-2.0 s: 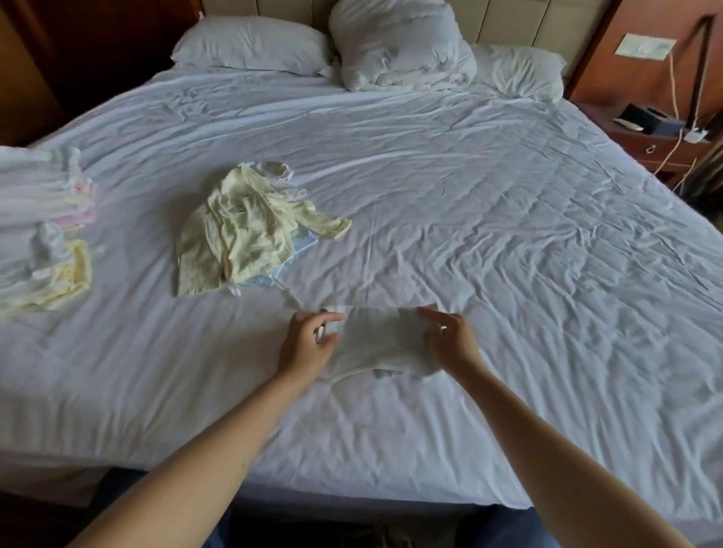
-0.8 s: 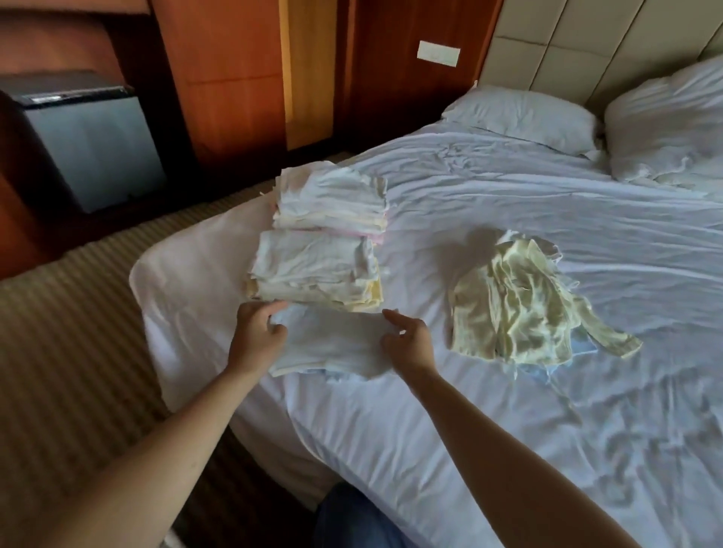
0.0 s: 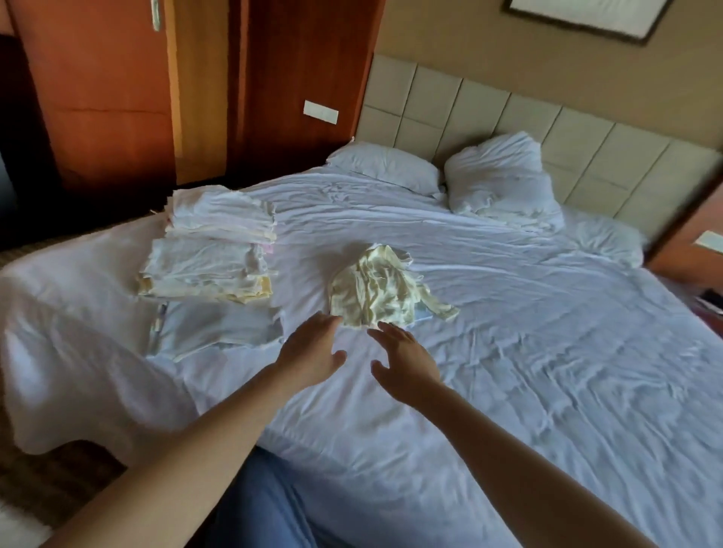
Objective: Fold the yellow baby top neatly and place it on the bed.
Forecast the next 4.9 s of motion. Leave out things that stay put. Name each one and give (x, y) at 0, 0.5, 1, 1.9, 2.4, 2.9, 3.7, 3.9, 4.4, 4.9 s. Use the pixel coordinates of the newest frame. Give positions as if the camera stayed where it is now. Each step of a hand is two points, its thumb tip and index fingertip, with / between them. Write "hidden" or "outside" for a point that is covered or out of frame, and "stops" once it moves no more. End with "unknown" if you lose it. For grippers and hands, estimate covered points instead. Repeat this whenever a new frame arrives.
yellow baby top: (381, 289) (381, 289) (381, 289) (381, 277) (391, 285) (509, 302) (515, 433) (508, 432) (497, 433) (504, 380)
left hand: (346, 348)/(340, 313) (412, 356)/(404, 315) (395, 314)/(394, 276) (366, 306)/(360, 294) (367, 305)/(364, 307) (485, 305)/(483, 291) (513, 413)/(502, 394) (503, 430)/(493, 423) (477, 420)/(475, 416) (476, 324)/(479, 319)
right hand: (372, 357)/(369, 322) (446, 375)/(446, 329) (437, 320)/(436, 281) (372, 292)/(378, 283) (406, 287)/(405, 289) (538, 252)/(540, 255) (595, 412)/(592, 409) (576, 426)/(564, 418) (531, 411)/(522, 392) (569, 356)/(564, 353)

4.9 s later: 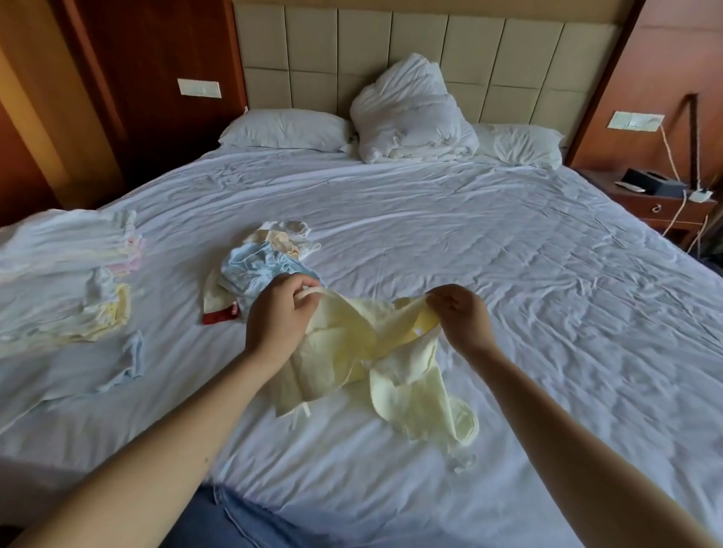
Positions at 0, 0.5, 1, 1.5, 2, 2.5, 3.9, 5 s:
yellow baby top: (367, 345) (368, 389) (353, 390) (360, 383) (369, 316) (405, 302) (391, 362) (394, 345)
left hand: (316, 295)/(318, 289) (338, 408)/(340, 388) (281, 387)/(315, 382) (304, 348)/(296, 358) (312, 216)/(308, 223) (273, 151)/(275, 169) (358, 294)/(349, 293) (371, 364)/(370, 366)
right hand: (430, 298)/(425, 296) (427, 391)/(405, 369) (401, 416)/(391, 405) (398, 352)/(398, 352) (478, 226)/(466, 240) (506, 188)/(509, 202) (426, 295)/(430, 297) (471, 324)/(466, 323)

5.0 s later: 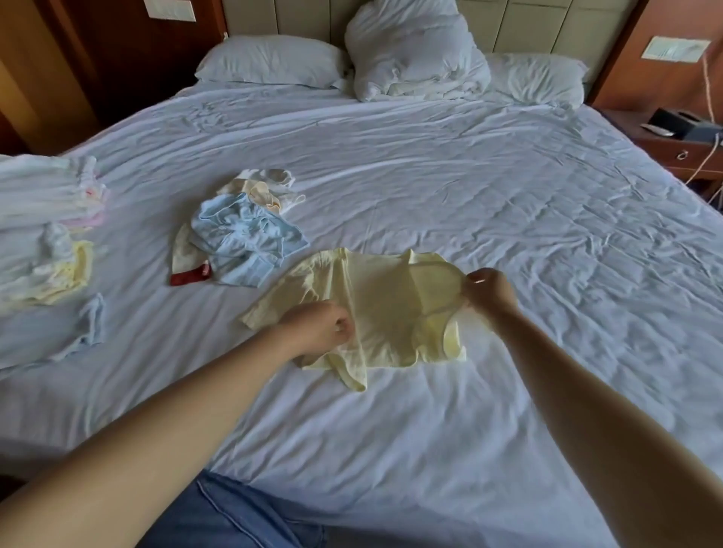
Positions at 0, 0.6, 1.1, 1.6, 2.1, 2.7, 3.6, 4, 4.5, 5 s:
yellow baby top: (378, 311) (377, 327) (369, 325) (369, 309) (366, 309) (367, 310) (371, 306) (379, 305) (381, 311) (375, 322)
left hand: (351, 332)/(351, 334) (351, 328)/(343, 332) (336, 374)/(339, 345) (342, 355)/(344, 348) (331, 367)/(334, 358) (310, 356)/(320, 348) (379, 368)/(386, 354) (408, 356)/(413, 347) (419, 363)/(419, 365) (359, 274)/(361, 273)
right hand: (465, 288)/(460, 287) (366, 301)/(361, 294) (351, 297)/(356, 310) (391, 241)/(392, 238) (373, 328)/(375, 322) (396, 323)/(383, 323) (441, 357)/(430, 334) (456, 354)/(442, 342) (456, 336)/(467, 345) (400, 270)/(403, 278)

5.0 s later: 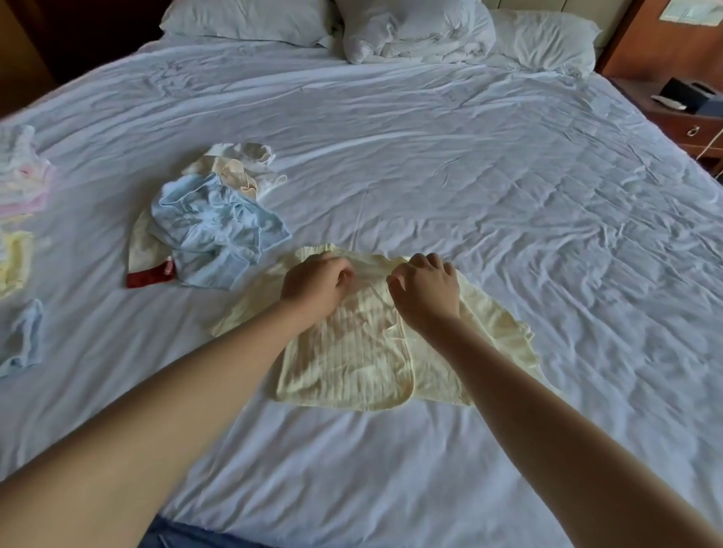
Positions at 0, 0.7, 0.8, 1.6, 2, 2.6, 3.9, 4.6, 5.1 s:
yellow baby top: (367, 331) (371, 333) (372, 332) (370, 320) (366, 316) (353, 331) (386, 330) (381, 331) (370, 318)
left hand: (349, 276)/(351, 273) (332, 252)/(331, 249) (332, 255)/(332, 247) (242, 323)/(222, 323) (184, 292)/(180, 272) (287, 318)/(291, 297) (486, 382)/(492, 354) (391, 331)/(382, 322) (407, 350)/(391, 326)
right hand: (396, 272)/(399, 279) (388, 285)/(399, 292) (387, 286)/(399, 287) (282, 275)/(274, 276) (290, 287)/(279, 270) (342, 310)/(327, 300) (521, 374)/(524, 371) (430, 329)/(417, 330) (422, 292)/(417, 289)

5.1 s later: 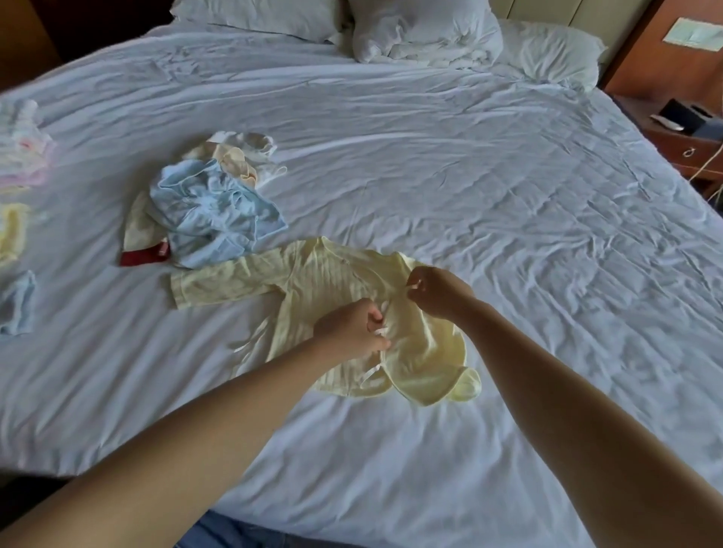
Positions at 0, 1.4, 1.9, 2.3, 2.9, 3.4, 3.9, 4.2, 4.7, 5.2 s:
yellow baby top: (359, 311) (355, 323) (365, 329) (370, 328) (371, 329) (365, 309) (367, 324) (373, 316) (361, 314) (365, 312)
left hand: (392, 343)/(379, 319) (342, 290)/(346, 265) (402, 252)/(394, 235) (400, 244)/(412, 247) (405, 265)/(409, 244) (381, 366)/(385, 347) (362, 386)/(371, 382) (390, 364)/(382, 365) (437, 285)/(441, 276) (450, 297)/(450, 271)
right hand: (411, 288)/(406, 286) (408, 268)/(410, 250) (457, 287)/(449, 266) (468, 291)/(468, 287) (491, 275)/(478, 257) (415, 373)/(417, 364) (448, 402)/(439, 396) (447, 379)/(446, 384) (488, 287)/(490, 267) (500, 278)/(499, 283)

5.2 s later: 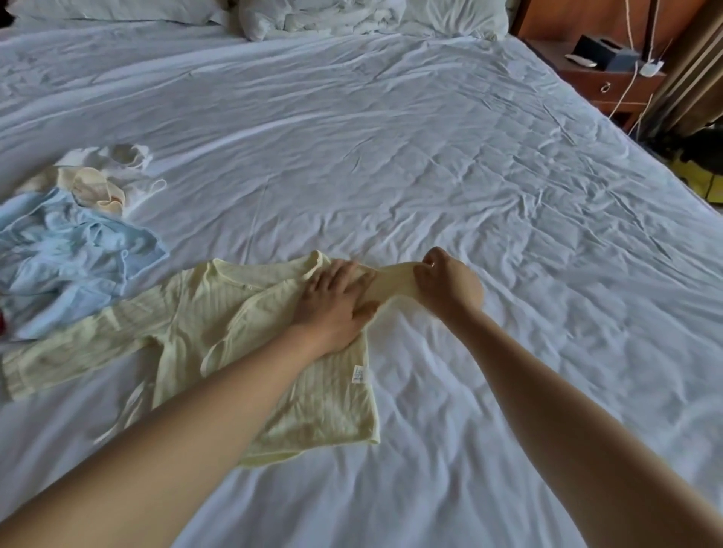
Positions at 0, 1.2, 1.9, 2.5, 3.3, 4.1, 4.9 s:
yellow baby top: (277, 339) (276, 358) (266, 360) (263, 346) (233, 364) (272, 358) (281, 357)
left hand: (374, 299)/(372, 267) (238, 287)/(240, 263) (206, 327)/(212, 298) (25, 374)/(18, 345) (108, 312)/(128, 272) (240, 300)/(236, 273) (211, 279)/(202, 268)
right hand: (425, 266)/(426, 271) (311, 290)/(300, 270) (281, 306)/(284, 275) (76, 364)/(69, 331) (189, 276)/(176, 273) (281, 287)/(282, 261) (301, 292)/(320, 273)

